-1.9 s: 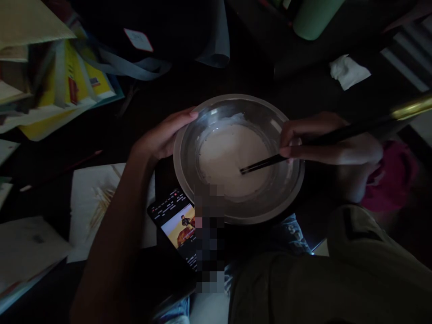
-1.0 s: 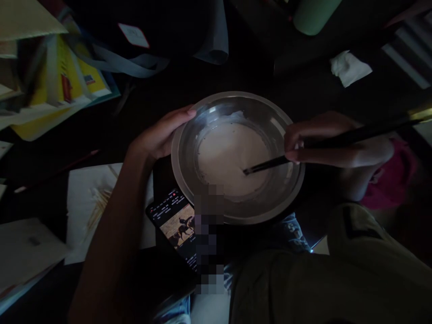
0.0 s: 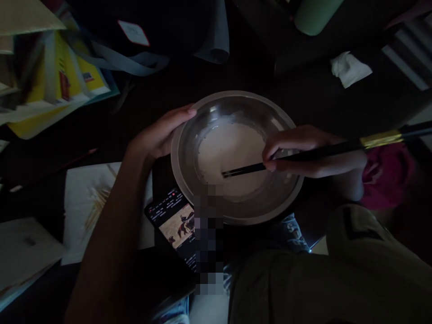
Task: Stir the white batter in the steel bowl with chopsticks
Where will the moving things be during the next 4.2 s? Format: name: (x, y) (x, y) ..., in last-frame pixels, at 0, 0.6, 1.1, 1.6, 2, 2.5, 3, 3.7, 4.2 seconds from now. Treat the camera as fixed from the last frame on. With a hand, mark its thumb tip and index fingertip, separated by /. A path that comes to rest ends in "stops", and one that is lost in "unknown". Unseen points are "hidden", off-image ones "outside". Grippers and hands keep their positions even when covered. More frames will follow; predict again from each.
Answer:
black chopsticks with gold bands: (327, 151) (313, 149) (319, 146) (324, 142) (313, 150) (318, 149) (318, 144) (341, 138) (336, 138)
right hand: (269, 169)/(269, 169) (263, 158)/(261, 157) (267, 152)/(264, 152) (266, 150)/(265, 150) (263, 161)/(259, 157) (264, 155)/(259, 153) (264, 147)/(261, 146) (284, 151)/(285, 154) (284, 151)/(281, 151)

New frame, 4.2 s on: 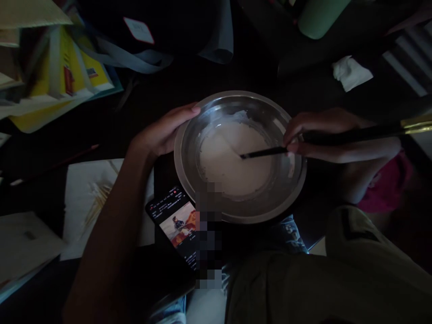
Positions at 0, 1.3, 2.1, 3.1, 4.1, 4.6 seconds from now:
black chopsticks with gold bands: (339, 139) (338, 129) (313, 148) (326, 140) (336, 135) (338, 135)
right hand: (286, 151)/(284, 151) (283, 136)/(279, 137) (264, 155)/(258, 153) (272, 144)/(268, 145) (282, 138)/(279, 143) (288, 139)/(284, 143)

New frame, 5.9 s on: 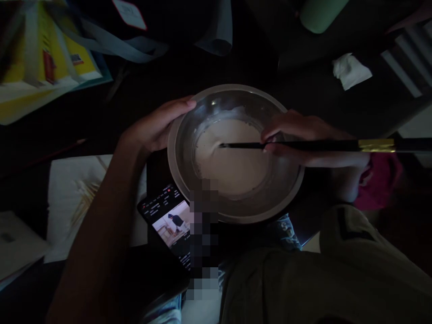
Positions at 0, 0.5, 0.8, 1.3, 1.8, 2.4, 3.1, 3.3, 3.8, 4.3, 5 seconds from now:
black chopsticks with gold bands: (324, 146) (330, 137) (331, 151) (329, 152) (322, 151) (330, 140) (343, 143) (319, 144) (317, 147) (336, 137) (355, 134)
right hand: (268, 149)/(263, 147) (273, 141)/(269, 143) (278, 170)/(271, 169) (279, 170)/(271, 168) (270, 168)/(263, 165) (273, 144)/(269, 146) (278, 164)/(275, 165) (265, 146)/(261, 144) (265, 146)/(258, 143) (273, 140)/(267, 140) (291, 154)/(285, 156)

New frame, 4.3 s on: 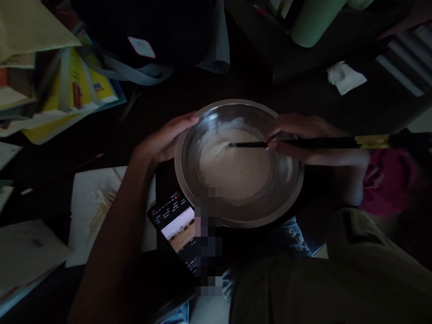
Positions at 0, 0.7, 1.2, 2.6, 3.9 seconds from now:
black chopsticks with gold bands: (327, 143) (344, 141) (341, 144) (333, 140) (324, 144)
right hand: (270, 148)/(265, 148) (287, 160)/(282, 162) (285, 163)/(280, 165) (278, 151)/(275, 153) (268, 148)/(265, 146)

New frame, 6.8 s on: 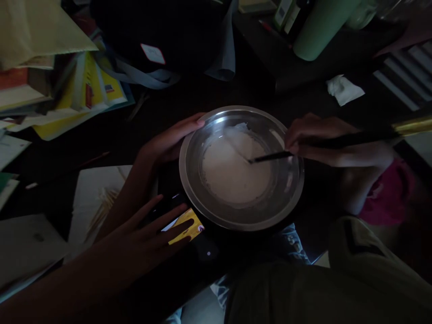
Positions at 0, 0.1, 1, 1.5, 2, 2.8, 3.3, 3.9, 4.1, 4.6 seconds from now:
black chopsticks with gold bands: (344, 140) (338, 153) (337, 147) (333, 150) (340, 149) (331, 148) (318, 154) (317, 146) (314, 164) (310, 165)
left hand: (170, 250)/(194, 243) (170, 250)/(194, 244) (180, 263)/(200, 255) (188, 257)/(208, 248) (198, 141)/(221, 135) (204, 121)/(216, 117) (204, 119)/(214, 115) (207, 120)/(218, 116) (207, 120)/(222, 117) (208, 121)/(221, 117)
right hand: (285, 155)/(282, 157) (282, 172)/(277, 171) (279, 151)/(275, 151) (276, 157)/(272, 156) (284, 169)/(281, 170) (279, 150)/(271, 149) (267, 159)/(261, 159) (278, 154)/(271, 153) (278, 179)/(267, 178) (269, 177)/(261, 173)

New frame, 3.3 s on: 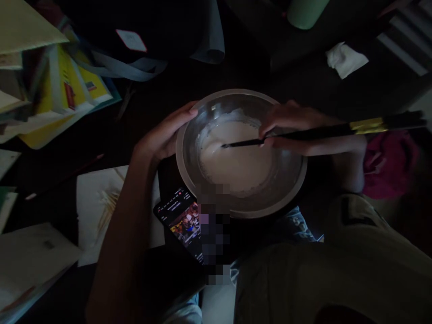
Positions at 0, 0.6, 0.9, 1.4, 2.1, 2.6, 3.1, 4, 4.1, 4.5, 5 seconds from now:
black chopsticks with gold bands: (321, 132) (319, 124) (317, 143) (313, 145) (330, 135) (317, 152) (321, 150) (324, 140) (307, 143) (335, 155) (352, 166)
left hand: (196, 108)/(207, 103) (199, 108)/(211, 103) (199, 109)/(215, 104) (200, 109)/(214, 103) (197, 111)/(208, 114) (199, 113)/(209, 119) unknown
right hand: (266, 144)/(261, 144) (278, 137)/(271, 138) (280, 163)/(268, 164) (271, 162)/(262, 159) (271, 151)/(263, 152) (274, 167)/(267, 164) (277, 172)/(269, 170) (274, 160)/(268, 160) (266, 152)/(259, 150) (287, 163)/(280, 164) (290, 172)/(281, 166)

